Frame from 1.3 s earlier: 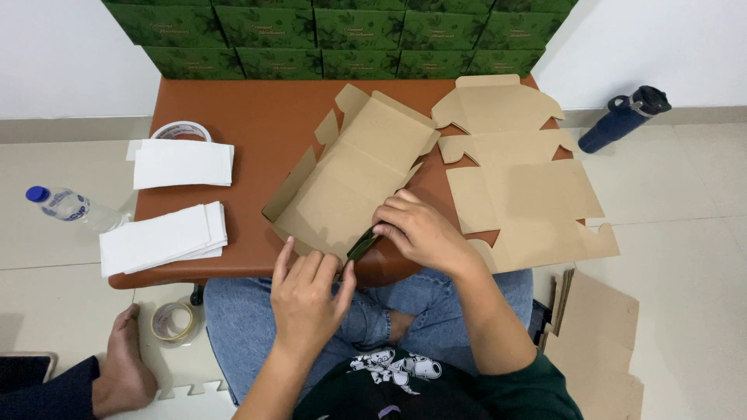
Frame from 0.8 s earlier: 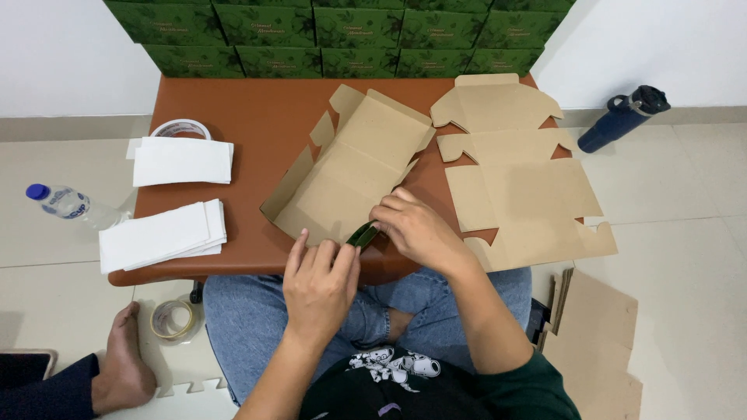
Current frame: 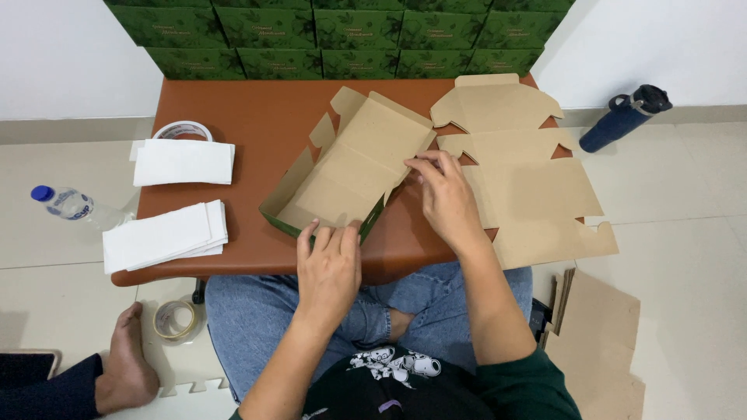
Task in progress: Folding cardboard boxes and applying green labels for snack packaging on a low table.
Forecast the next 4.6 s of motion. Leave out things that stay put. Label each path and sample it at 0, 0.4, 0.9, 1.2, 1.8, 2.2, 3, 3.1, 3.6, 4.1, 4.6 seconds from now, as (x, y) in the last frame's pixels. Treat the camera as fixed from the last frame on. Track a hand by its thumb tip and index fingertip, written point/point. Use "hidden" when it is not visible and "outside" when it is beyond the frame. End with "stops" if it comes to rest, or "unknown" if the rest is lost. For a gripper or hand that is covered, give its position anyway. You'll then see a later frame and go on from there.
green and brown cardboard box: (347, 175) (347, 172) (349, 167) (348, 164) (347, 163) (347, 162) (351, 163) stops
left hand: (356, 233)/(359, 221) (356, 232)/(357, 226) (359, 232)/(357, 233) (361, 231)/(358, 231) (362, 232)/(358, 234) (365, 234)/(360, 233) (375, 268)/(397, 246) (364, 262)/(388, 246) (331, 213)/(332, 210) (337, 210)/(338, 213) (358, 222)/(362, 217)
right hand: (425, 179)/(406, 166) (419, 189)/(403, 193) (399, 200)/(390, 201) (391, 204)/(385, 207) (379, 215)/(374, 222) (378, 217)/(375, 228) (424, 188)/(410, 163) (396, 227)/(391, 200) (379, 228)/(373, 224) stops

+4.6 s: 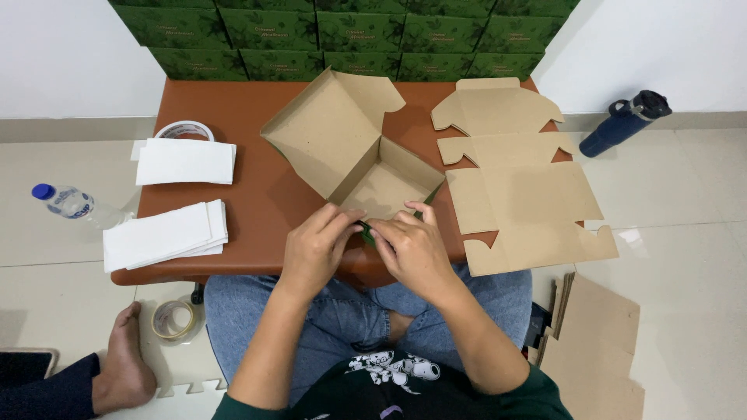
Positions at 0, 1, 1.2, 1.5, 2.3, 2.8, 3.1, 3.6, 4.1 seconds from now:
small stack of white paper strips: (186, 162) (186, 162) (186, 162) (186, 162) (168, 187) (170, 235) (169, 233) (309, 197) (366, 186)
left hand: (357, 224)/(362, 219) (315, 222)/(314, 213) (313, 224)/(311, 212) (269, 239)/(265, 218) (219, 240)/(173, 211) (142, 258)/(118, 250) (168, 259)/(161, 249) (272, 198)/(270, 197) (329, 181)/(333, 184)
right hand: (376, 232)/(369, 226) (397, 218)/(387, 208) (392, 220)/(385, 212) (363, 224)/(360, 212) (217, 183)/(202, 178) (206, 248)/(203, 243) (199, 235)/(191, 231) (348, 185)/(362, 169) (397, 174)/(393, 174)

